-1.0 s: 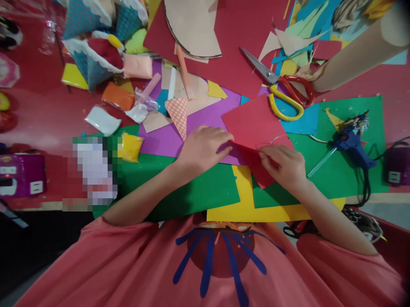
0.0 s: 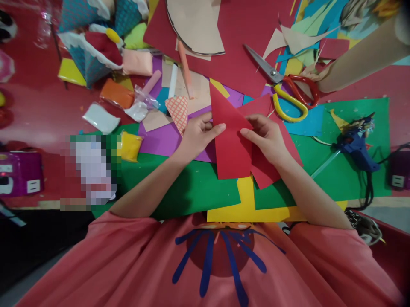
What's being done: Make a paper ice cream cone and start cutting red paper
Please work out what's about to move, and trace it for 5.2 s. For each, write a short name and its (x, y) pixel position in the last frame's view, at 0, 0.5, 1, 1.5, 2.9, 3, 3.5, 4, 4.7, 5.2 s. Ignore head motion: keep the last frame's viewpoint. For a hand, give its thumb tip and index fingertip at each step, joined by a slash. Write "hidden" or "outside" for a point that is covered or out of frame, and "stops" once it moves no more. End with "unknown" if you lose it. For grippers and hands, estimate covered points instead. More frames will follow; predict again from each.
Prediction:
red paper piece: (231, 143) (230, 155) (232, 156) (232, 157) (232, 156) (232, 155) (231, 158) (240, 138) (240, 138) (232, 164)
left hand: (231, 125)/(228, 119) (234, 136)/(236, 132) (223, 141)/(242, 134) (235, 137)/(235, 132) (232, 129)/(232, 131) (232, 127)/(232, 129) (234, 130)/(231, 134) (230, 128)/(230, 127) (231, 127)/(227, 133) (235, 140)/(233, 143)
right hand: (239, 129)/(239, 124) (243, 134)/(238, 130) (238, 137)/(237, 131) (237, 137)/(236, 132) (239, 132)/(240, 135) (241, 131)/(241, 134) (236, 136)/(238, 139) (260, 114)/(256, 118) (258, 115)/(259, 123) (237, 141)/(241, 147)

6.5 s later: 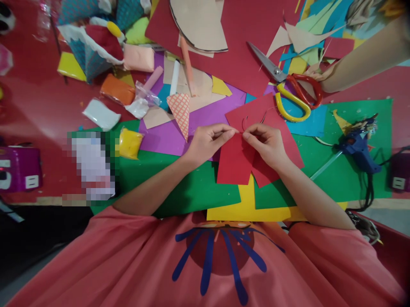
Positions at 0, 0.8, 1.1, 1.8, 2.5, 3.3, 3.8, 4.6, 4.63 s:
red paper piece: (236, 159) (237, 158) (236, 159) (233, 156) (229, 167) (227, 187) (228, 184) (218, 182) (219, 182)
left hand: (237, 130)/(236, 136) (235, 131)/(234, 134) (236, 134)/(235, 138) (230, 131)/(230, 135) (233, 143)/(231, 147) (234, 166)/(228, 173) (229, 158)/(217, 167) (219, 149)/(210, 157) (220, 149)/(210, 157)
right hand: (243, 133)/(245, 139) (244, 133)/(247, 140) (240, 135)/(242, 140) (244, 129)/(246, 138) (237, 142)/(239, 147) (244, 164)/(246, 170) (242, 168)/(232, 159) stops

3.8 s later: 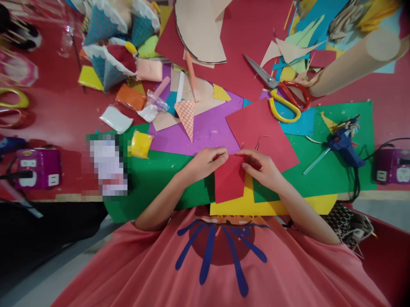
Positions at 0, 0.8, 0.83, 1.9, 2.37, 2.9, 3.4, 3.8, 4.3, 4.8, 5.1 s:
red paper piece: (229, 178) (220, 177) (221, 177) (226, 155) (227, 154) (223, 149) (224, 152) (221, 150) (224, 155) stops
scissors with red and yellow handles: (274, 85) (274, 85) (274, 85) (274, 85) (273, 85) (303, 119) (289, 151) (291, 146) (278, 146) stops
left hand: (229, 155)/(219, 164) (221, 147)/(213, 155) (222, 147)/(213, 155) (228, 141)/(231, 133) (227, 142)/(231, 130) (222, 139)/(223, 125) (222, 143)/(225, 127) (220, 142)/(223, 123) (224, 146)/(228, 127) stops
right hand: (241, 165)/(232, 157) (239, 168)/(231, 158) (240, 167)/(232, 160) (289, 113)/(287, 89) (278, 104)/(280, 80) (294, 133)/(300, 113) (285, 169)/(278, 146) (286, 162)/(283, 143) (275, 162)/(270, 145) stops

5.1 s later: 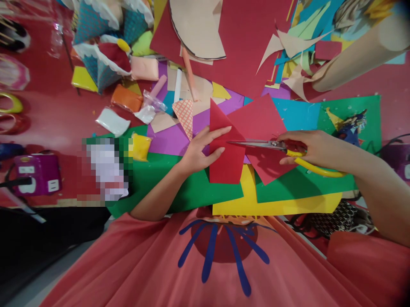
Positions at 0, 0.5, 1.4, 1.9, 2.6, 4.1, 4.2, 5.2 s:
red paper piece: (227, 157) (227, 157) (227, 158) (226, 158) (227, 159) (231, 164) (230, 164) (231, 167)
scissors with red and yellow handles: (282, 146) (283, 145) (283, 147) (285, 148) (277, 149) (275, 152) (275, 152) (272, 152)
right hand: (277, 161)/(271, 143) (278, 161)/(272, 143) (278, 162)/(272, 144) (280, 164)/(272, 146) (273, 164)/(268, 146) (270, 165)/(268, 149) (271, 165)/(268, 150) (268, 165)/(265, 151)

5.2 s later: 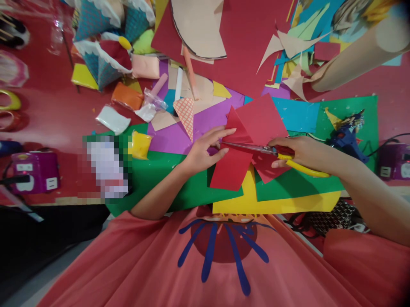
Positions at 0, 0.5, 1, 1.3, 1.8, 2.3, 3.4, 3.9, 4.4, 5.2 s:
red paper piece: (231, 165) (229, 167) (225, 159) (224, 163) (237, 153) (248, 89) stops
scissors with red and yellow handles: (272, 151) (272, 152) (279, 119) (283, 101) stops
small pointed red paper offcut: hidden (235, 126) (215, 102) (217, 105) (217, 105) (215, 98) (235, 130) (233, 133) (232, 137) (229, 140)
left hand: (227, 149)/(234, 131) (226, 146)/(231, 127) (223, 139)/(216, 106) (223, 140)/(226, 126) (227, 130)/(228, 121) (225, 126)/(224, 110) (226, 131)/(235, 123) (232, 132)/(227, 112) (234, 131)/(225, 121) (232, 133)/(228, 135)

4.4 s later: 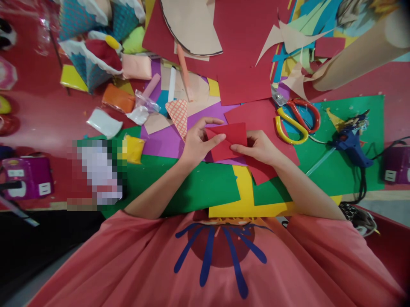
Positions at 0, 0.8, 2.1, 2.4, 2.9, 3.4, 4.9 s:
small pointed red paper offcut: (227, 141) (225, 144) (220, 131) (227, 127) (224, 132) (222, 136) (221, 141)
left hand: (229, 135)/(221, 124) (228, 137)/(224, 139) (231, 146)/(228, 119) (231, 146)/(228, 119) (231, 142)/(230, 122) (226, 134)/(222, 120) (230, 138)/(221, 125)
right hand: (229, 148)/(234, 148) (237, 145)/(225, 135) (235, 146)/(231, 146) (235, 144)/(232, 145) (235, 142)/(230, 144) (242, 130)/(241, 139) (236, 134)/(238, 142)

